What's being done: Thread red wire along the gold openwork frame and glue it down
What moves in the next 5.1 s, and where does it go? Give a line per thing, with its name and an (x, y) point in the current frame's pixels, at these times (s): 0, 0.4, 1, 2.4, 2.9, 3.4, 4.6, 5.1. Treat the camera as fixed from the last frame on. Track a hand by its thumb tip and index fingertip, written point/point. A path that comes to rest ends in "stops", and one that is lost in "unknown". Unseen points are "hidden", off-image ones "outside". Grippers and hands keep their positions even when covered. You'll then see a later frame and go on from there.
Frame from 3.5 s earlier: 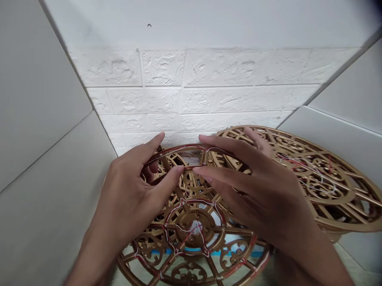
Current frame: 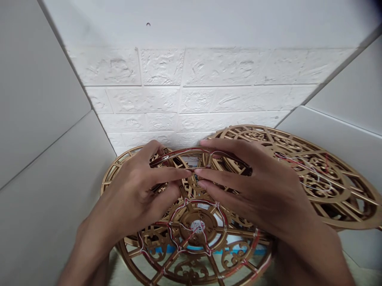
left hand: (172, 176)/(193, 176) (174, 175)/(194, 177) (175, 176)/(198, 176) (176, 178)/(197, 178) (175, 178)/(195, 176) (176, 177)/(197, 176) (175, 176)/(193, 178) (178, 174)/(182, 183)

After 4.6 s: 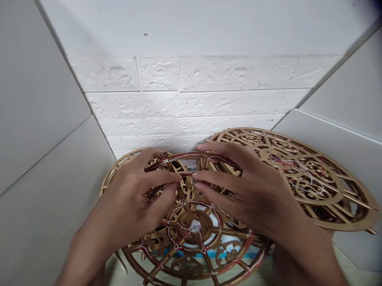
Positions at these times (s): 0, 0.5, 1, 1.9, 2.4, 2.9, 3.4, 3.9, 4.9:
round gold openwork frame with red wire: (194, 226) (194, 226) (192, 228) (186, 239) (185, 227) (184, 227) (184, 238) (180, 257) (185, 232)
left hand: (173, 179)/(190, 182) (175, 178)/(180, 186) (175, 171)/(172, 158) (175, 173)/(173, 163) (165, 162)/(154, 153) (164, 158)/(159, 153) (169, 161)/(158, 146) (191, 193)/(186, 183) (171, 167)/(159, 171)
right hand: (200, 178)/(196, 179) (201, 176)/(198, 180) (198, 177)/(194, 181) (212, 169)/(207, 169) (232, 155)/(221, 149) (228, 157)/(216, 152) (218, 164)/(204, 163) (205, 176)/(189, 175) (216, 167)/(211, 157)

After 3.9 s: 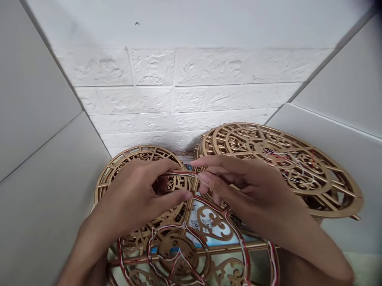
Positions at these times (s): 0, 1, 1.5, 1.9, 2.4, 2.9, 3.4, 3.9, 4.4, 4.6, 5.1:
round gold openwork frame with red wire: (177, 253) (182, 228) (180, 223) (183, 220) (184, 218) (181, 210) (179, 194) (184, 206) (185, 225) (192, 218) (194, 213)
left hand: (187, 189)/(182, 179) (166, 163)/(154, 167) (162, 161)/(149, 162) (159, 158)/(146, 156) (159, 157)/(146, 157) (152, 152)/(139, 153) (146, 143)/(131, 143) (149, 145)/(138, 154) (155, 162)/(153, 133) (153, 169)/(174, 168) (153, 172)/(183, 165)
right hand: (201, 171)/(185, 170) (211, 162)/(207, 152) (215, 156)/(215, 140) (223, 155)/(220, 141) (221, 155)/(217, 140) (230, 149)/(230, 140) (237, 152)/(229, 151) (222, 150)/(214, 152) (227, 168)/(196, 165) (227, 168)/(196, 166) (212, 165)/(192, 161)

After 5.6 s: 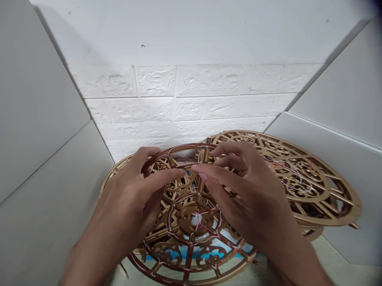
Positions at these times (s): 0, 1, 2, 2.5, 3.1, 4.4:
left hand: (154, 183)/(185, 174) (160, 180)/(180, 177) (156, 184)/(182, 178) (155, 186)/(183, 179) (154, 186)/(183, 179) (167, 180)/(182, 175)
right hand: (212, 172)/(193, 168) (213, 174)/(192, 170) (214, 173)/(199, 171) (215, 174)/(199, 171) (217, 174)/(196, 171) (201, 180)/(189, 173)

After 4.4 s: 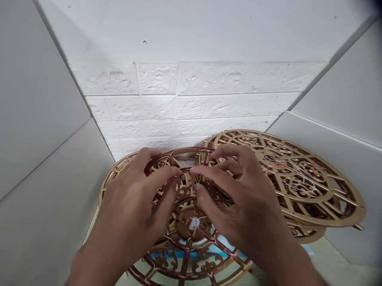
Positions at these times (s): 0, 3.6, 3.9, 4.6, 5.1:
round gold openwork frame with red wire: (192, 223) (200, 234) (194, 233) (189, 232) (188, 234)
pink hot glue gun: hidden hidden (130, 268) (144, 255) (144, 253)
right hand: (203, 179)/(191, 171) (193, 183)/(180, 190) (190, 184)/(179, 187) (188, 187)/(179, 190) (190, 185)/(182, 194)

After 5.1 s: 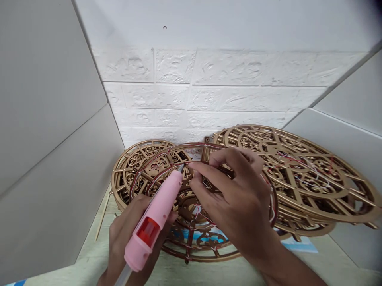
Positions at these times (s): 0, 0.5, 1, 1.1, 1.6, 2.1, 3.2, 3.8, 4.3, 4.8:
pink hot glue gun: (155, 218) (154, 217) (152, 215) (152, 214) (147, 217) (147, 220) (137, 192) (138, 196) (143, 196) (145, 193)
left hand: (170, 208)/(162, 210) (172, 208)/(162, 216) (170, 204)/(159, 213) (169, 204)/(158, 213) (166, 206)/(157, 211) (164, 210)/(158, 213) (152, 197)/(147, 221) (153, 202)/(144, 226) (154, 201)/(149, 206) (157, 196)/(148, 201)
right hand: (201, 164)/(192, 173) (196, 165)/(187, 170) (197, 165)/(189, 170) (197, 165)/(189, 170) (197, 164)/(188, 170) (195, 166)/(185, 170) (195, 168)/(188, 171) (194, 168)/(186, 173) stops

